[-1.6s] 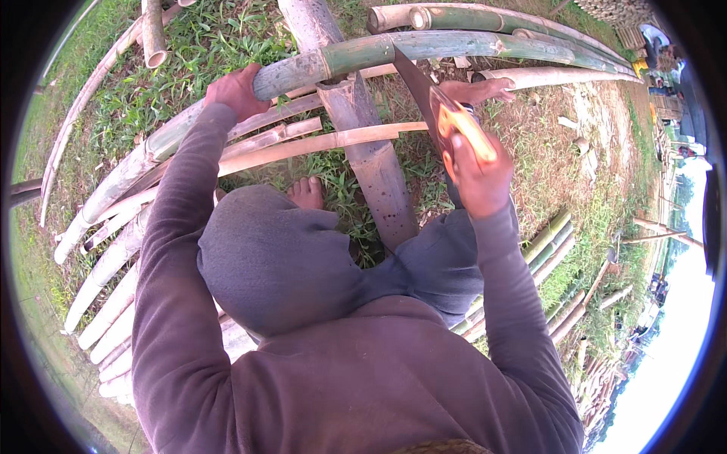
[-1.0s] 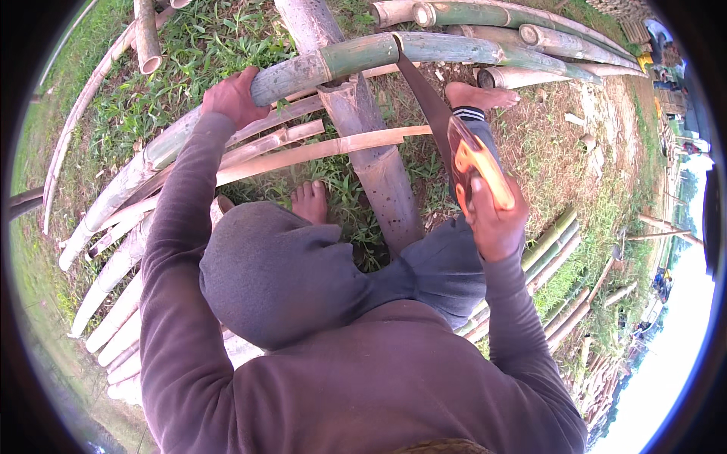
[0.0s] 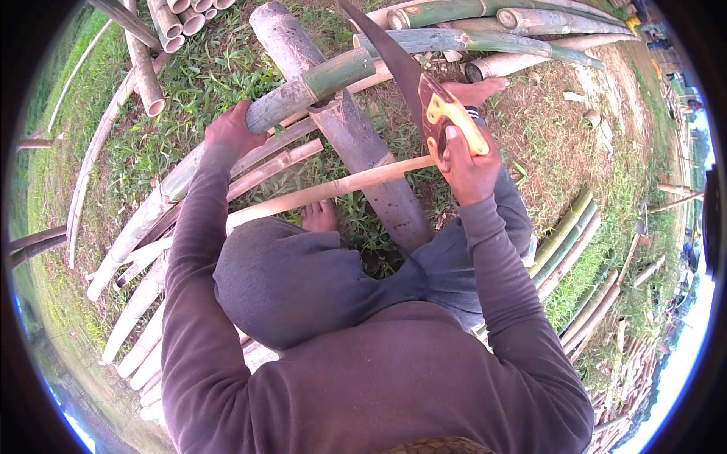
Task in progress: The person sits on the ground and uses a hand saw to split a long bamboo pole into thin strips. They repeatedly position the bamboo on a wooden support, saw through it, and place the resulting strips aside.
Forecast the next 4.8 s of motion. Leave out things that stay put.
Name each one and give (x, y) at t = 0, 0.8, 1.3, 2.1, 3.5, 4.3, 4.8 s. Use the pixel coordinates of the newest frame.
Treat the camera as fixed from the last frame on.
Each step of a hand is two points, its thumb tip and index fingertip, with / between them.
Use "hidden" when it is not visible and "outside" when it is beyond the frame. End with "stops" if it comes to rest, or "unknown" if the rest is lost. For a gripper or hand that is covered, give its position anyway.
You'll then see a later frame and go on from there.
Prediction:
hand saw with orange handle: (420, 91) (458, 78) (443, 61) (443, 61) (443, 61) (526, 95) (532, 153)
grey-green bamboo pole: (207, 153) (202, 162) (177, 185) (170, 235) (156, 284) hidden hidden
green bamboo pole: (488, 42) (488, 42) (488, 42) (488, 42) (488, 42) (488, 42) (524, 43)
thin notched bamboo strip: (307, 195) (262, 191) (266, 160) hidden (260, 156) stops
left hand: (264, 136)/(249, 103) (285, 194)/(282, 174) (294, 168)/(287, 147) (173, 210)/(187, 206) (193, 282)/(171, 254) (276, 91)/(273, 69) (367, 64)/(372, 28)
right hand: (447, 131)/(446, 124) (459, 144)/(468, 122) (354, 75)/(333, 42) (384, 122)/(361, 83) (409, 204)/(413, 181) (474, 142)/(490, 138) (479, 146)/(495, 146)

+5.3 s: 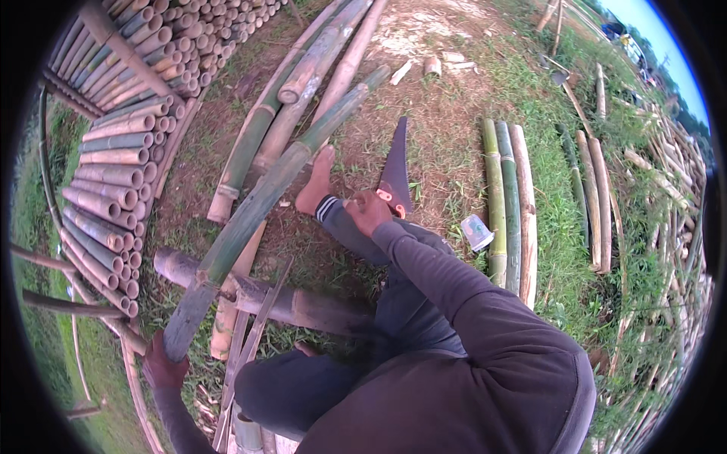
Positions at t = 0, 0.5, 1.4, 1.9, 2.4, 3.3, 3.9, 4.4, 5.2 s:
green bamboo pole: (261, 199) (210, 324) (196, 367) (196, 367) (196, 367) (196, 367) (196, 367) (196, 367) (209, 361)
thin notched bamboo strip: (252, 340) (252, 340) (235, 387) (251, 390) (250, 378) stops
wide tan bamboo strip: hidden hidden (234, 367) (234, 367) (227, 392) (230, 393) (242, 391) (219, 435) (219, 435)
pale bamboo strip: hidden hidden (208, 413) (208, 413) (208, 413) (208, 413) (208, 413) (210, 419) (191, 410)
left hand: (180, 360)/(158, 333) (192, 437)/(168, 424) (236, 387)/(223, 383) (244, 371)/(228, 361) (232, 399)/(227, 390) (251, 397)/(232, 387) (255, 378)/(248, 369) (236, 376)/(233, 375) (211, 343)/(203, 338)
right hand: (344, 204)/(358, 198) (259, 209)/(269, 213) (277, 304)/(266, 300) (278, 337)/(263, 329) (259, 330)/(242, 316) (277, 336)/(264, 321) (276, 338)/(275, 326) (246, 344)/(222, 334) (224, 318)/(205, 307)

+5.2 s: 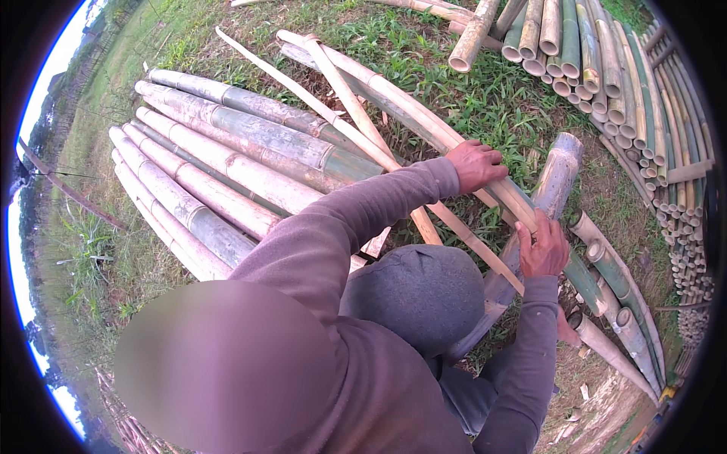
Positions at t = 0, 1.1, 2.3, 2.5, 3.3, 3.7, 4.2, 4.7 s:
hand saw with orange handle: hidden (536, 381) (538, 383) (543, 380) (553, 403) (581, 410) (573, 358) (561, 361)
green bamboo pole: (483, 182) (502, 196) (494, 187) (499, 191) (525, 210) (520, 203) (508, 193) (507, 193)
pale bamboo strip: (432, 125) (523, 187) (476, 152) (512, 175) (491, 224) stops
left hand: (488, 178)/(498, 173) (485, 176)/(494, 156) (495, 188)/(501, 168) (484, 183)/(496, 160) (508, 215)/(531, 190) (567, 254)/(564, 229) stops
right hand: (519, 226)/(538, 209) (506, 379)/(508, 382) (559, 318)/(574, 340) (564, 307)/(578, 339) (530, 389)/(527, 397) (528, 418)/(536, 416) (507, 355)/(527, 359) (497, 369)/(518, 369)

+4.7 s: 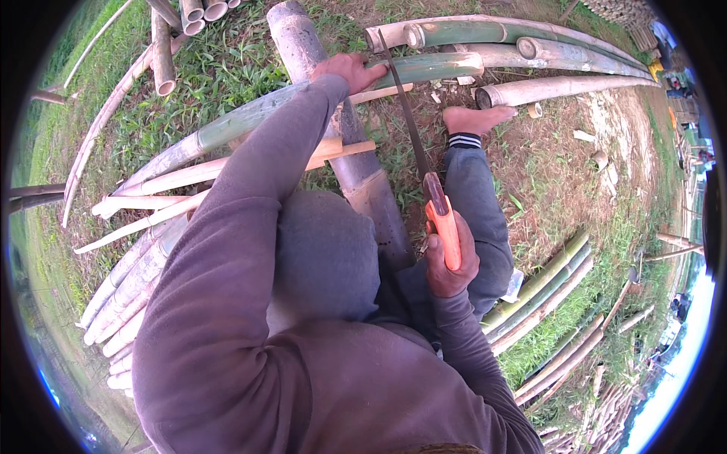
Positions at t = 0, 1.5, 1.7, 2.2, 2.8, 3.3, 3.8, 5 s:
hand saw with orange handle: (425, 168) (387, 120) (391, 119) (382, 104) (371, 81) (388, 123) (368, 68) (375, 85)
green bamboo pole: (267, 109) (253, 117) stops
left hand: (384, 69)/(363, 61) (268, 134)/(263, 103) (277, 128)/(269, 101) (276, 126)/(270, 100) stops
right hand: (428, 230)/(452, 207) (402, 188)/(421, 162) (408, 177)/(428, 151) (404, 156)/(422, 132) (393, 120)/(410, 100) (407, 167)/(419, 146) (387, 87)/(401, 86) (395, 131)/(407, 123)

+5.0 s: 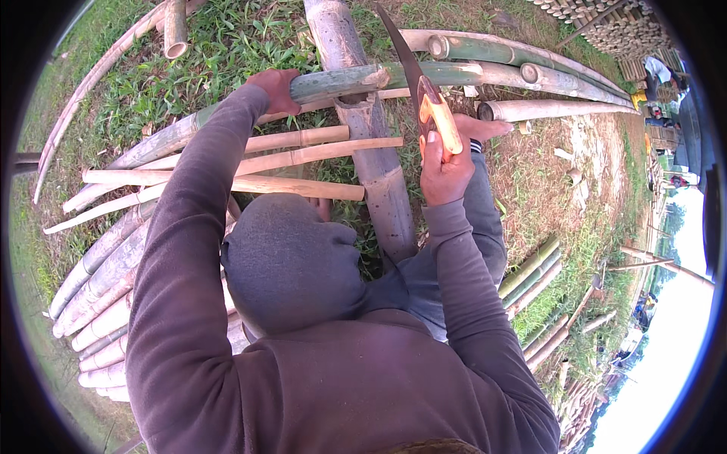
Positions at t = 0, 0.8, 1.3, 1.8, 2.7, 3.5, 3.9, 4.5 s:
hand saw with orange handle: (419, 89) (437, 176) (437, 167) (423, 106) (438, 160) (423, 95) (422, 85) (418, 79)
green bamboo pole: (275, 93) (281, 92) (281, 90) (279, 90) (284, 88) (286, 85) stops
left hand: (295, 109)/(296, 79) (302, 103)/(304, 76) (302, 102)/(303, 74) (302, 106)/(304, 75) (308, 100)/(308, 73) (307, 100)/(309, 72) (313, 99)/(313, 72) (312, 97)/(313, 72)
right hand: (431, 134)/(441, 128) (441, 234)/(450, 228) (442, 219)/(450, 216) (426, 161)/(437, 159) (442, 199)/(452, 195) (427, 133)/(437, 130) stops

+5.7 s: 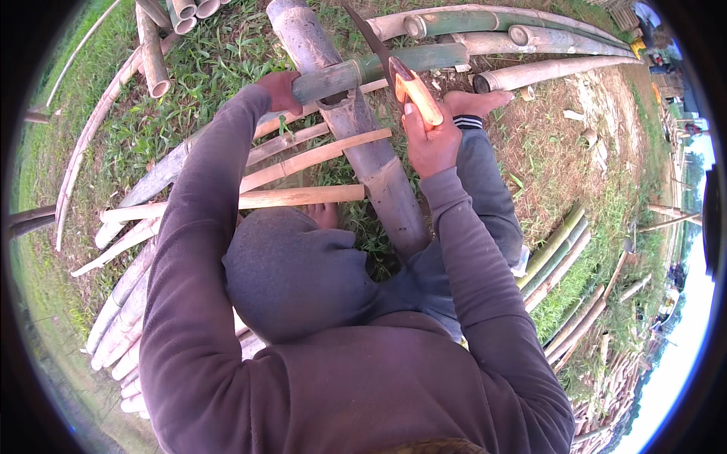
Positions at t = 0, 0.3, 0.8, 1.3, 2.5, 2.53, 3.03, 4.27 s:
hand saw with orange handle: (392, 68) (397, 78) (393, 60) (408, 107) (429, 129) (428, 130) (445, 151) (445, 151)
green bamboo pole: (275, 98) (275, 99) (274, 100) (275, 101) (256, 117) (256, 118) (258, 108) (212, 140)
short green bamboo offcut: hidden hidden hidden hidden (400, 115) (400, 115) (405, 89) hidden
left hand: (294, 112)/(299, 85) (300, 109)/(293, 75) (303, 108)/(293, 82) (301, 109)/(296, 80) (296, 116)/(285, 84) (296, 116)/(285, 84) (290, 113)/(279, 83) (242, 142)/(227, 109)
right hand: (405, 111)/(417, 110) (403, 121)/(415, 117) (400, 104)/(412, 102) (422, 151)/(432, 148) (416, 199)/(418, 185) (413, 202)/(414, 188) (395, 100)/(406, 76) (551, 268)/(550, 263)

